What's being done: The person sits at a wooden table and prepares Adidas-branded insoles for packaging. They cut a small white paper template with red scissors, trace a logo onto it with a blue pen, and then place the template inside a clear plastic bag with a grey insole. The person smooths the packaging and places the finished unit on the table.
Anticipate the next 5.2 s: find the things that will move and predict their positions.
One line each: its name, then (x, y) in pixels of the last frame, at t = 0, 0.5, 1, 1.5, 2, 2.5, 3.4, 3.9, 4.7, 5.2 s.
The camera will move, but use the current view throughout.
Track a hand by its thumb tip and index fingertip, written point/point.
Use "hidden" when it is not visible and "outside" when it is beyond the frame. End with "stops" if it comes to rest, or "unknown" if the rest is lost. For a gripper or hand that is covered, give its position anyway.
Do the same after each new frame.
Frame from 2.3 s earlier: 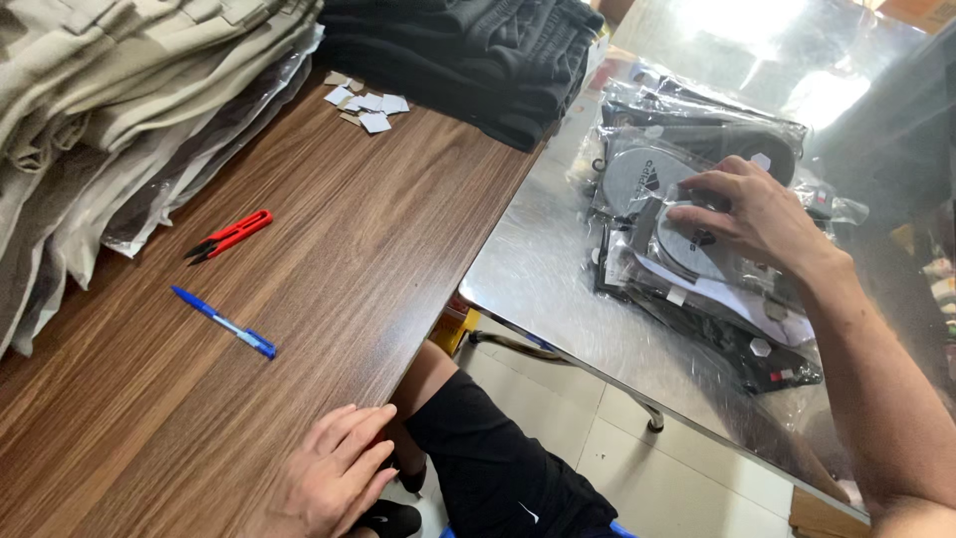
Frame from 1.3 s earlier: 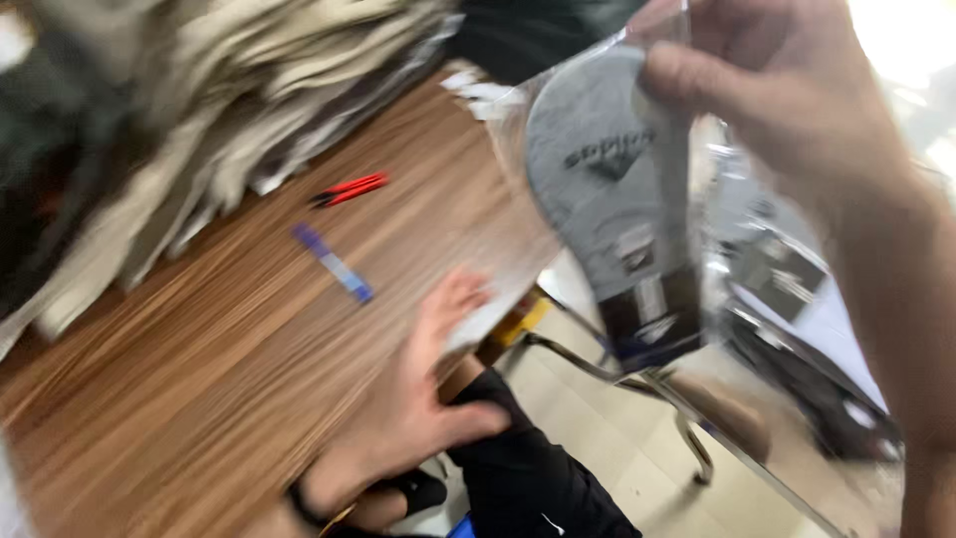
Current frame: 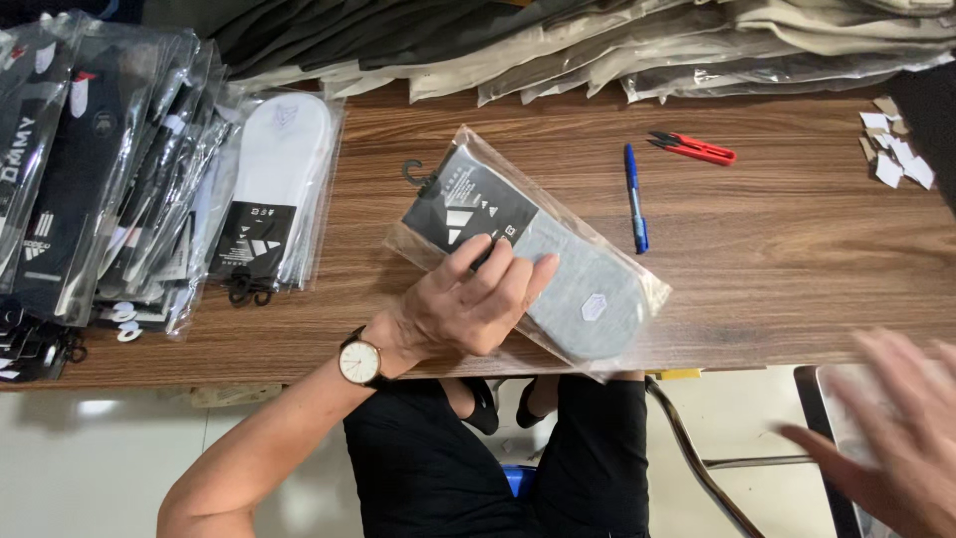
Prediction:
grey Adidas socks in clear bag: (530, 257) (526, 252) (481, 293) (438, 312) (399, 251) (149, 428) (205, 434) (223, 430) (211, 429) (175, 457)
left hand: (535, 280)/(553, 258) (442, 273)/(442, 254) (391, 272)/(397, 256) (361, 279)/(367, 262) (281, 304)/(282, 286) outside outside (21, 503)/(19, 464) outside outside
right hand: (756, 425)/(789, 359) (626, 209)/(609, 202) (558, 161)/(533, 225) (519, 245)/(509, 249) (541, 148)/(520, 149) (439, 292)/(427, 261) (431, 331)/(405, 328) (448, 318)/(421, 316) (454, 346)/(402, 324) (412, 371)/(410, 359)

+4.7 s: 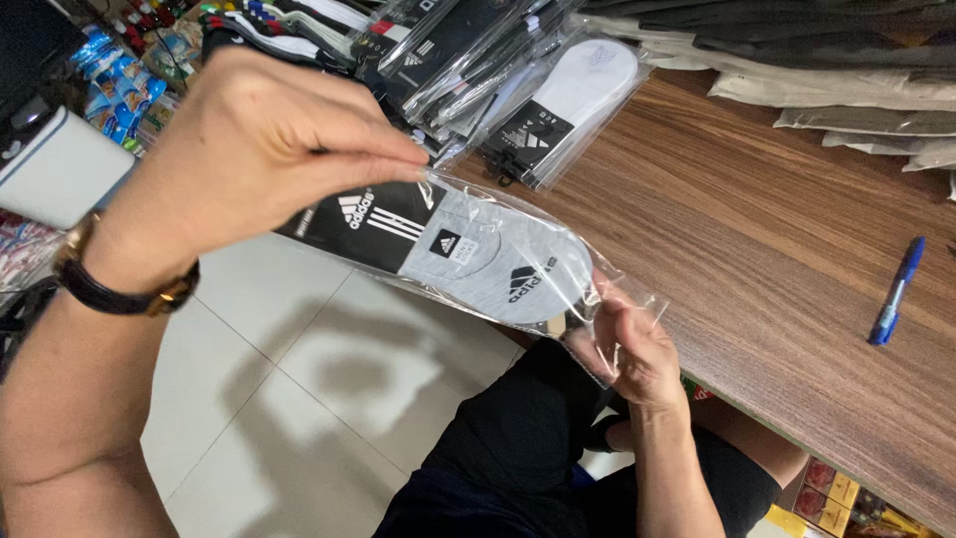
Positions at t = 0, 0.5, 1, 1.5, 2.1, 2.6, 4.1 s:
grey Adidas socks in clear bag: (445, 244) (414, 247) (578, 205) (611, 262) (634, 202) (612, 174) (599, 200)
small white paper piece: hidden hidden hidden hidden outside outside (808, 237)
left hand: (398, 168)/(408, 151) (366, 167)/(377, 127) (515, 161)/(520, 146) (542, 218)/(556, 188) (627, 260)/(663, 212) (645, 234)/(663, 161) (810, 231)/(796, 237)
right hand: (627, 315)/(584, 275) (572, 315)/(573, 306) (874, 204)/(891, 185) (715, 245)/(708, 226) outside outside outside

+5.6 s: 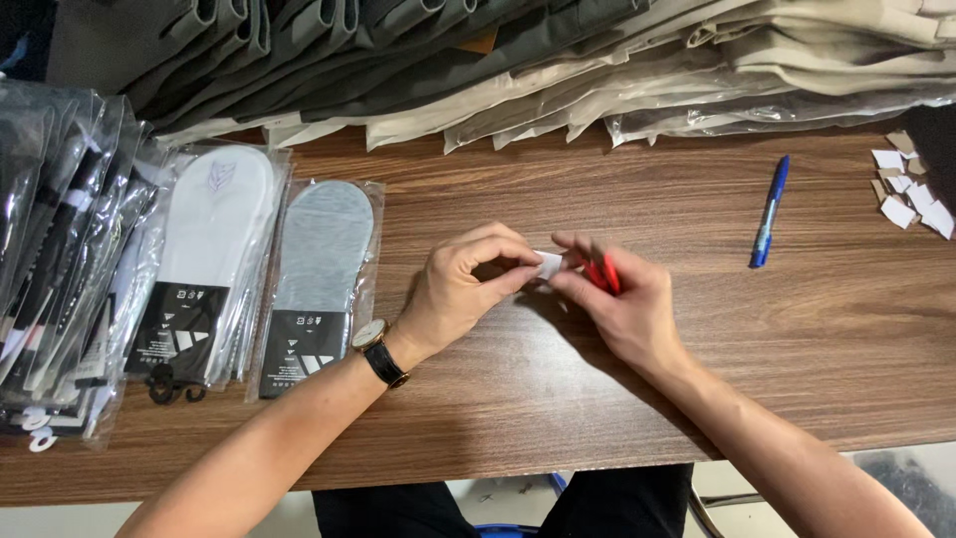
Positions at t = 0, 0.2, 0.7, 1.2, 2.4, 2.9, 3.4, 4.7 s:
red thread snips: (602, 271) (594, 283) (601, 278) (594, 253) (581, 262) (574, 266) (591, 248) (590, 274)
small white paper piece: (548, 265) (541, 267) (547, 262) (544, 273) (541, 280) (537, 287) (545, 288) (530, 258)
left hand: (535, 276)/(538, 264) (535, 281)/(542, 261) (539, 275)/(549, 257) (537, 273)/(541, 268) (539, 283)/(543, 281) (537, 288)/(537, 285) (538, 294)/(542, 294) (526, 269)/(531, 265)
right hand: (561, 277)/(562, 241) (554, 290)/(554, 258) (562, 280)/(560, 253) (561, 266)/(555, 252) (554, 273)/(550, 266) (547, 284)/(543, 275) (558, 267)/(558, 263) (544, 284)/(544, 265)

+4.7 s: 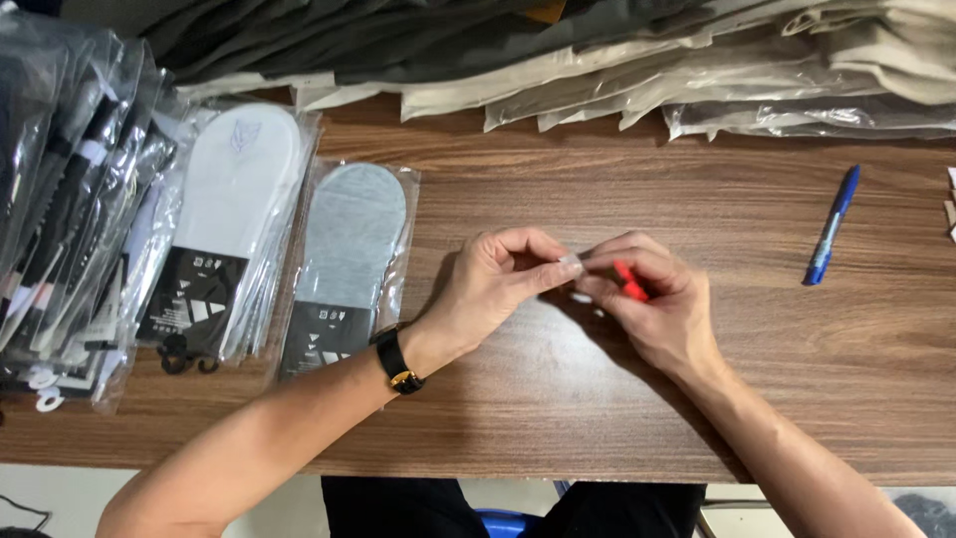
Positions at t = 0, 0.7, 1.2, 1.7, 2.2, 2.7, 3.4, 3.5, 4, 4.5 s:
red thread snips: (627, 279) (639, 256) (596, 258) (590, 261) (590, 260) (591, 261) (590, 265) stops
small white paper piece: (571, 262) (550, 232) (560, 241) (561, 247) stops
left hand: (566, 273)/(571, 269) (545, 240)/(544, 232) (555, 251)/(554, 239) (556, 255)/(556, 241) (557, 253)/(557, 241) (559, 257)/(557, 245) stops
right hand: (582, 289)/(584, 269) (640, 258)/(600, 250) (596, 276)/(577, 272) (593, 280)/(575, 276) (590, 280)/(575, 277) (594, 280)/(577, 281) (598, 280)/(577, 283) (598, 280)/(578, 287) (602, 278)/(584, 303) (604, 279)/(583, 301)

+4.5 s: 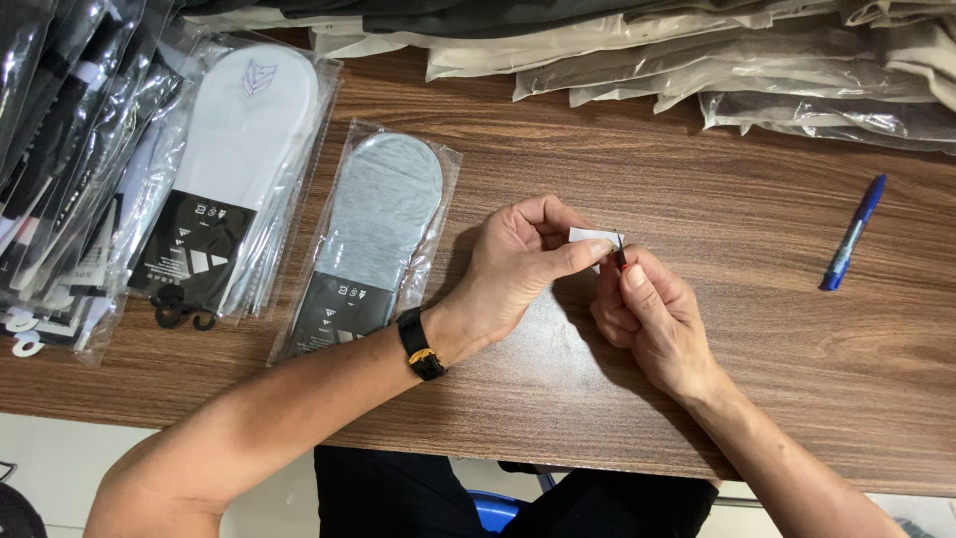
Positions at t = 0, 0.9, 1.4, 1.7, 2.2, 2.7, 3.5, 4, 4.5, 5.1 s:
small white paper piece: (595, 239) (596, 243) (596, 247) (595, 250) (604, 239) (603, 245) (603, 247) (606, 260) stops
left hand: (595, 249)/(594, 235) (598, 255)/(594, 243) (599, 257)/(597, 246) (599, 261)/(597, 249) (601, 253)/(606, 244) (599, 257)/(608, 248) (603, 261)/(613, 254) (603, 273)/(611, 268) (603, 272)/(609, 268) (605, 280)/(612, 277)
right hand: (637, 271)/(610, 292) (639, 272)/(616, 297) (639, 276)/(621, 305) (638, 279)/(627, 310) (639, 273)/(613, 289) (634, 276)/(617, 288) (637, 279)/(624, 298) stops

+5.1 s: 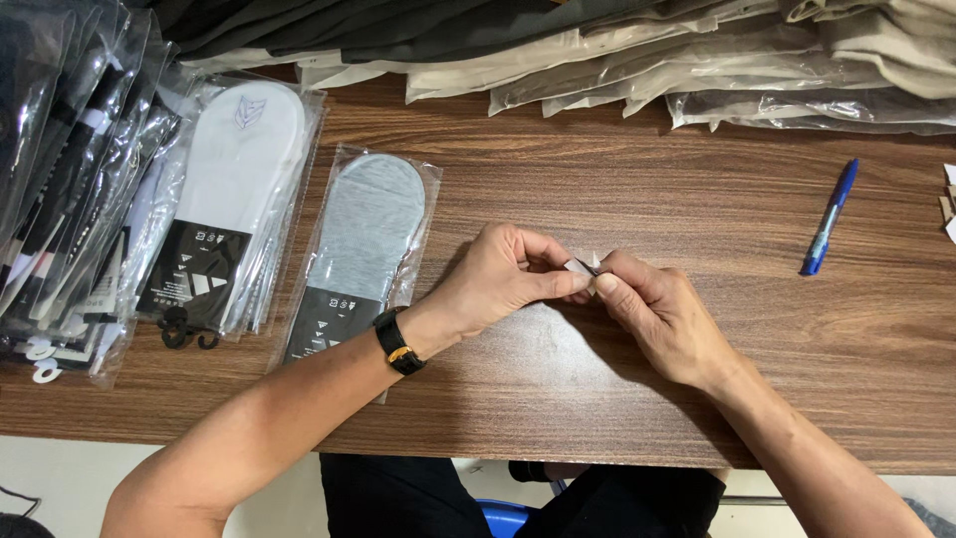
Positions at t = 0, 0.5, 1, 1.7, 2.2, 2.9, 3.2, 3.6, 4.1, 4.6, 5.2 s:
red thread snips: (596, 273) (641, 248) (521, 243) (615, 225) (600, 239) stops
small white paper piece: (578, 267) (549, 227) (490, 126) (559, 217) (567, 227) stops
left hand: (577, 281)/(584, 278) (550, 237)/(543, 235) (494, 143)/(499, 131) (550, 223)/(564, 218) (558, 234)/(567, 232) (561, 237)/(567, 238) stops
right hand: (600, 281)/(595, 299) (622, 251)/(607, 245) (509, 247)/(484, 201) (621, 230)/(599, 239) (609, 246)/(584, 258) (607, 244)/(585, 263) (607, 240)/(587, 264) (605, 243)/(585, 263) (605, 241)/(587, 265) (605, 243)/(588, 266) (605, 245)/(595, 270)

